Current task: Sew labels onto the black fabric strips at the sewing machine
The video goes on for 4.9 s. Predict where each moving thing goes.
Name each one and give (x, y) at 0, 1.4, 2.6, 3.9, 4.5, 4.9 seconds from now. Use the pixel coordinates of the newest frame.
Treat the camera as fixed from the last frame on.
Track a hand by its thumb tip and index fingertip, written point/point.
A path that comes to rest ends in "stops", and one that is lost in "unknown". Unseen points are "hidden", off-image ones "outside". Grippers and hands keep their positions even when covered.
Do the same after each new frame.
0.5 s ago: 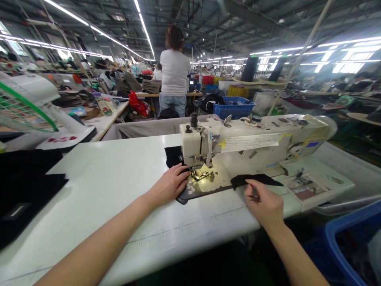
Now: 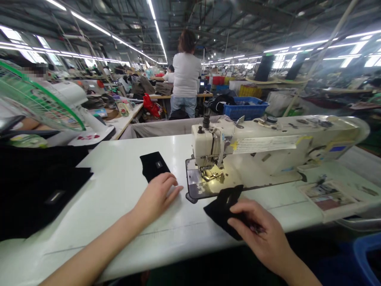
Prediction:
black fabric strip with label: (225, 210) (196, 221) (198, 210) (196, 192) (195, 190) (194, 179)
thread snips: (255, 227) (243, 254) (228, 260) (226, 257) (219, 236) (216, 218)
left hand: (183, 186)/(179, 189) (198, 183)/(197, 182) (201, 181)/(204, 180) (207, 218)/(210, 217) (208, 233)/(214, 223) (205, 214)/(211, 207)
right hand: (233, 219)/(233, 214) (221, 248)/(217, 243) (227, 240)/(215, 238) (230, 242)/(214, 231) (226, 232)/(213, 225) (219, 213)/(210, 207)

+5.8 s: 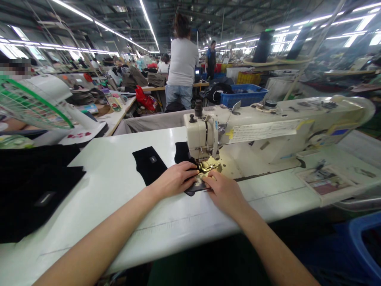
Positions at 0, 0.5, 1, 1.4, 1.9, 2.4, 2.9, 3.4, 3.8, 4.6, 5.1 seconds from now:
black fabric strip with label: (183, 154) (181, 150) (181, 152) (176, 177) (171, 198) (146, 177) (77, 187) (29, 215) hidden hidden hidden
stack of black fabric strips: (40, 200) (40, 200) (40, 200) (40, 200) (40, 200) (40, 200) (40, 200) (22, 216) (39, 227) (116, 215) (129, 210)
thread snips: (210, 190) (212, 192) hidden hidden hidden hidden hidden hidden hidden hidden (155, 236)
left hand: (196, 178)/(200, 175) (197, 173)/(201, 171) (193, 171)/(198, 166) (185, 203)/(192, 194) (172, 236)/(178, 225) (149, 197)/(148, 199) (42, 228)/(47, 225) outside (15, 239)/(12, 200) (107, 226)/(106, 205) (114, 225)/(114, 204)
right hand: (209, 186)/(204, 183) (215, 188)/(208, 186) (211, 186)/(208, 187) (198, 195)/(194, 193) (171, 172)/(175, 169) (135, 164)/(139, 158) (86, 168)/(94, 163) (25, 193)/(39, 186) (44, 199)/(27, 189) (123, 213)/(109, 211) (156, 229)/(138, 241)

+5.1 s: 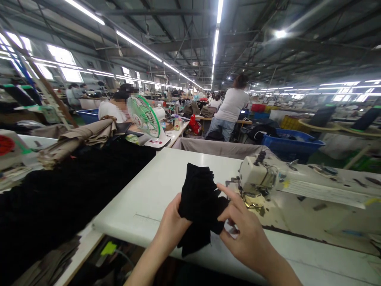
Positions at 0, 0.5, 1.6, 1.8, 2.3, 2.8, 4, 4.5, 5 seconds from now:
stack of black fabric strips: (201, 207) (203, 208) (206, 209) (208, 207) (210, 205) (212, 206) (194, 232) (176, 228) (159, 223)
thread snips: (232, 230) (237, 236) (240, 234) (242, 232) (239, 231) (237, 231) (210, 219) hidden hidden
small bunch of black strips: hidden hidden hidden hidden hidden hidden hidden (161, 192) (141, 201)
left hand: (196, 212)/(193, 198) (197, 215)/(197, 204) (198, 215)/(200, 205) (198, 211)/(201, 203) (199, 209)/(203, 203) (197, 207)/(202, 198) (179, 197)/(188, 198) (160, 184)/(161, 182) (133, 279)/(135, 223)
right hand: (229, 226)/(224, 226) (237, 235)/(228, 230) (238, 225)/(223, 205) (241, 228)/(226, 218) (241, 231)/(232, 222) (237, 230)/(234, 186) (216, 213)/(194, 201) unknown

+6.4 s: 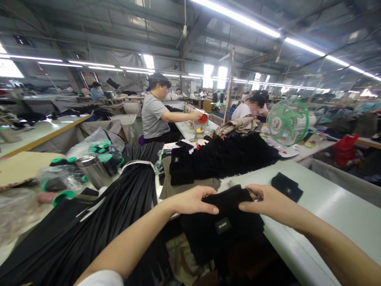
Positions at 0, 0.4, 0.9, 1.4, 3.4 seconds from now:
stack of black fabric strips: (223, 222) (227, 226) (174, 155) (173, 141) (186, 157)
thread snips: (255, 195) (255, 186) (279, 193) (288, 201) (287, 207)
left hand: (221, 216)/(218, 208) (228, 215)/(227, 207) (173, 151)/(169, 153) (169, 139)/(166, 140) (176, 145)/(178, 152)
right hand: (240, 207)/(240, 204) (236, 194)/(236, 189) (258, 192)/(256, 192) (268, 198)/(266, 200) (268, 205)/(267, 208)

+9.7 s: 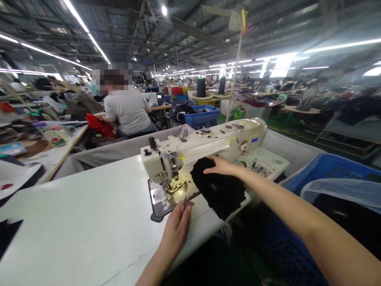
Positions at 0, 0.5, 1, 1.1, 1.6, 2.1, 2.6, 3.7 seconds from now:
thread snips: (185, 204) (189, 206) (208, 199) (213, 196) (200, 168) (212, 174) (220, 184) (189, 259)
black fabric strip with label: hidden hidden hidden hidden hidden (208, 184) (197, 221) (160, 238)
left hand: (191, 204)/(192, 210) (194, 204)/(193, 216) (211, 207)/(214, 220) (216, 213)/(217, 215) (217, 228)/(221, 220) (217, 214)/(202, 189) (190, 227)/(192, 225) (166, 199)/(165, 198)
right hand: (205, 172)/(202, 161) (208, 189)/(202, 177) (202, 201)/(193, 204) (210, 189)/(201, 192) (202, 171)/(200, 170) (212, 170)/(207, 170) (204, 189)/(205, 189) (182, 260)/(172, 260)

